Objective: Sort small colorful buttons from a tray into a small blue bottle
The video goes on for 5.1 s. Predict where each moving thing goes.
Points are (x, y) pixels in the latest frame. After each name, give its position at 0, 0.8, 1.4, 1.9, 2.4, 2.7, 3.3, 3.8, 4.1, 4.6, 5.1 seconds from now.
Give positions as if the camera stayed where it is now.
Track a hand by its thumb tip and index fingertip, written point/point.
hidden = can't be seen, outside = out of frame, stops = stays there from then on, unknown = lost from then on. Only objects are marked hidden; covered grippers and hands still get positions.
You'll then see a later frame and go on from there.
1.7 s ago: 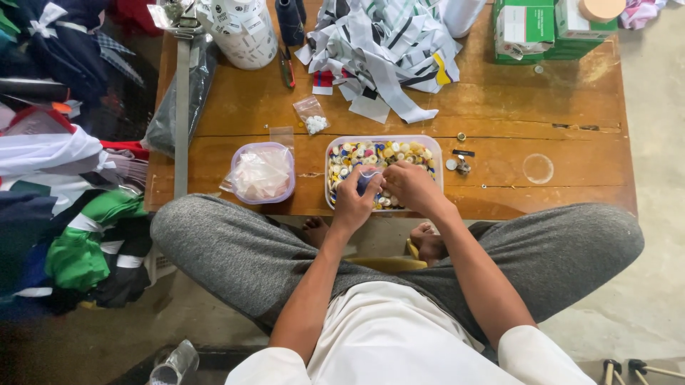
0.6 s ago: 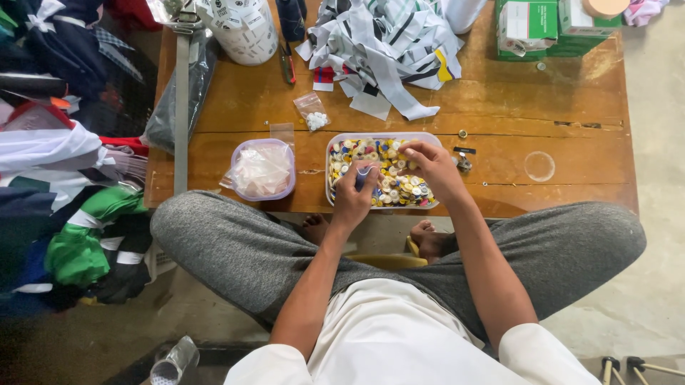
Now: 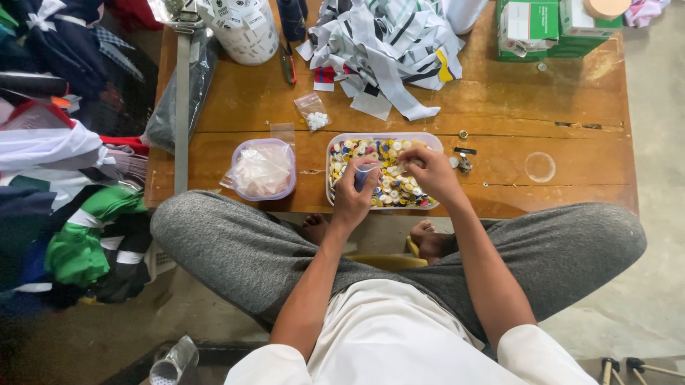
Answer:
left hand: (377, 170)/(376, 162) (379, 172)/(368, 152) (372, 168)/(364, 147) (368, 168)/(359, 147) (384, 170)/(371, 159) (388, 174)/(383, 166) (381, 170)/(385, 166) (380, 170)/(375, 166) (379, 172)/(366, 149) (379, 171)/(366, 153) (375, 169)/(371, 160)
right hand: (406, 166)/(400, 155) (392, 180)/(386, 170) (405, 159)/(396, 152) (383, 170)/(380, 160) (389, 163)/(387, 155) (396, 157)/(399, 146) (398, 157)/(393, 150) (384, 192)/(382, 182) (396, 170)/(392, 160) (400, 162)/(393, 153) (395, 167)/(390, 157)

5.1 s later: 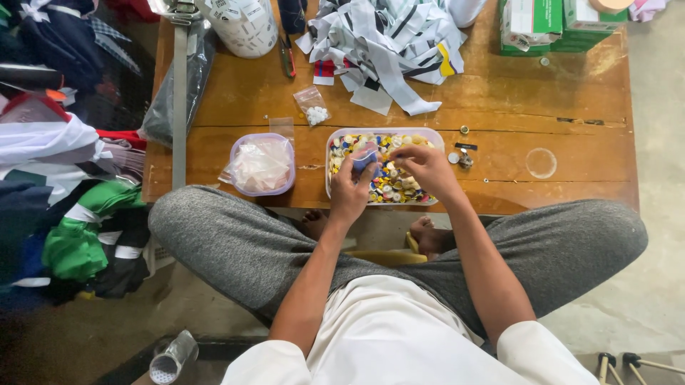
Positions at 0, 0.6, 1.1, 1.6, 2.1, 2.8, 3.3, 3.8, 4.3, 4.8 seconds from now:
small clear bag of blue buttons: (364, 161) (368, 168) (365, 167) (379, 176) (381, 177) (375, 178) stops
small blue button: (393, 159) (404, 151) (406, 158) hidden hidden hidden hidden hidden hidden hidden
left hand: (374, 165)/(370, 156) (384, 166)/(378, 160) (380, 165)/(374, 150) (401, 178)/(392, 167) (403, 183)/(399, 170) (393, 190)/(384, 182) (394, 187)/(389, 183) (394, 187)/(396, 184) (397, 181)/(390, 189) (393, 183)/(390, 191)
right hand: (395, 162)/(390, 153) (406, 154)/(404, 146) (407, 160)/(404, 151) (391, 167)/(387, 162) (396, 178)/(394, 173) (390, 181)/(382, 171) (390, 180)/(389, 171) stops

